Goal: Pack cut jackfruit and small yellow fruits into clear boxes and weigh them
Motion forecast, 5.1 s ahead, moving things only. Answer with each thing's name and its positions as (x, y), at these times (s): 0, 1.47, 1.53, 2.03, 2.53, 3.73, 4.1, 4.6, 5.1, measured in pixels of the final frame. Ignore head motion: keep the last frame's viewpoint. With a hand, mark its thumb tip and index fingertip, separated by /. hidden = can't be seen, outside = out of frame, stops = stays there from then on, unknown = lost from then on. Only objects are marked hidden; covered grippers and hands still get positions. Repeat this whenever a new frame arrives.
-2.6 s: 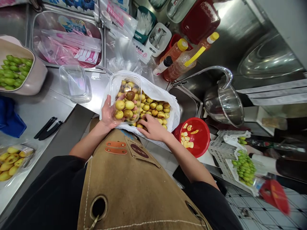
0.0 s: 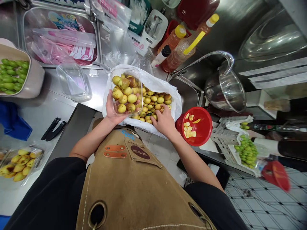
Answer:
clear plastic box: (126, 91) (169, 225) outside (169, 226) (170, 227) outside outside (138, 206) (97, 167)
small yellow fruit: hidden hidden hidden hidden hidden (129, 213) (125, 205) (120, 229) outside
left hand: (110, 89)/(130, 88) (142, 191)/(140, 181) (135, 191)/(133, 181) (128, 177)/(130, 164) (126, 172)/(126, 156) (138, 197)/(134, 194) (136, 191)/(128, 185) (134, 200)/(125, 207) (74, 207)/(77, 200)
right hand: (150, 116)/(153, 113) (159, 212)/(158, 208) (160, 215)/(159, 211) (161, 219)/(158, 214) (165, 220)/(165, 221) (152, 226)/(155, 225) (167, 229)/(162, 220) unknown

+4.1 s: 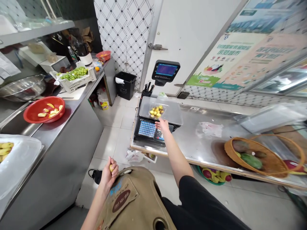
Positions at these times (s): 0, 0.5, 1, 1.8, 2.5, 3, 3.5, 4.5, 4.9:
clear plastic box: (157, 111) (127, 149) (83, 206) outside stops
clear plastic box: hidden hidden outside outside outside outside outside (11, 196) (12, 193)
small yellow fruit: (112, 167) (106, 177) outside outside outside outside outside hidden hidden
left hand: (112, 155)/(112, 163) (110, 157)/(113, 168) outside outside outside outside outside (23, 197)/(27, 195) (29, 192)/(28, 192)

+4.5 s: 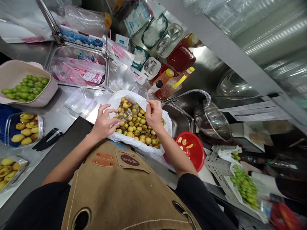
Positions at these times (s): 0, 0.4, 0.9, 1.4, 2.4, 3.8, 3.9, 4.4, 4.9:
right hand: (144, 106)/(141, 102) (141, 116)/(140, 110) (126, 127)/(127, 117) (125, 125)/(124, 120) (126, 125)/(125, 120) (140, 125)/(142, 118) (140, 126)/(142, 119) (134, 125)/(138, 123) (136, 127)/(138, 125)

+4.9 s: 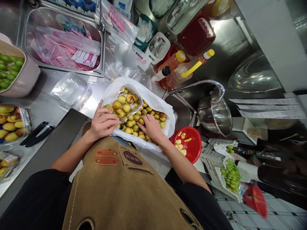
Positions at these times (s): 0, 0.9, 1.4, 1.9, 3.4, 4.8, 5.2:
clear plastic box: (122, 105) (122, 105) (124, 106) (125, 106) outside outside (104, 194)
left hand: (119, 121)/(117, 124) (119, 120)/(119, 124) (120, 122)/(119, 125) (120, 123)/(118, 126) (114, 226)/(109, 227) (118, 218)/(114, 209) (98, 185)/(99, 172)
right hand: (137, 122)/(139, 119) (143, 114)/(140, 110) (131, 126)/(134, 119) (141, 123)/(142, 126) outside outside (102, 203)/(106, 205)

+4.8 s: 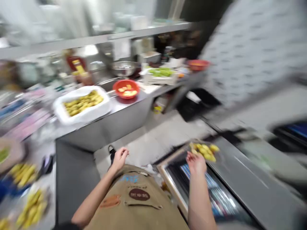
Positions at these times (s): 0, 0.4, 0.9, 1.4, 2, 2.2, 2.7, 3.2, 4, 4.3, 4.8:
clear plastic box: (204, 151) (102, 150) outside outside stops
left hand: (130, 152)/(128, 154) (98, 156)/(96, 156) outside (19, 221)/(29, 217) (56, 162)/(65, 168) (56, 160)/(66, 167) (56, 155)/(70, 157) (63, 152)/(76, 160) (67, 152)/(80, 161) (67, 153)/(82, 161) (69, 152)/(83, 159)
right hand: (190, 148)/(185, 148) (111, 159)/(118, 157) (71, 203)/(84, 203) (60, 191)/(66, 190) (53, 166)/(64, 167) (55, 164)/(65, 165) (62, 154)/(68, 154) (72, 157)/(65, 158) (77, 153)/(72, 157) (81, 162)/(78, 161) (81, 158)/(74, 158)

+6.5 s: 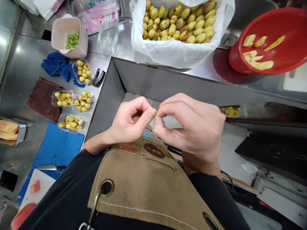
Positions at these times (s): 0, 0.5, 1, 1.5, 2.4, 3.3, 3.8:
clear plastic box: (109, 38) (109, 38) (109, 38) (109, 38) (110, 39) (168, 15) (169, 16)
left hand: (169, 117)/(146, 120) (174, 94)/(150, 105) (179, 62)/(158, 81) (110, 29)/(108, 41) (103, 36)/(98, 38) (156, 10)/(156, 3) (158, 11)/(158, 7)
right hand: (161, 111)/(158, 121) (166, 94)/(165, 105) (172, 71)/(173, 77) (190, 37)/(183, 36) (171, 42)/(168, 38) (179, 51)/(178, 49) (182, 51)/(180, 48)

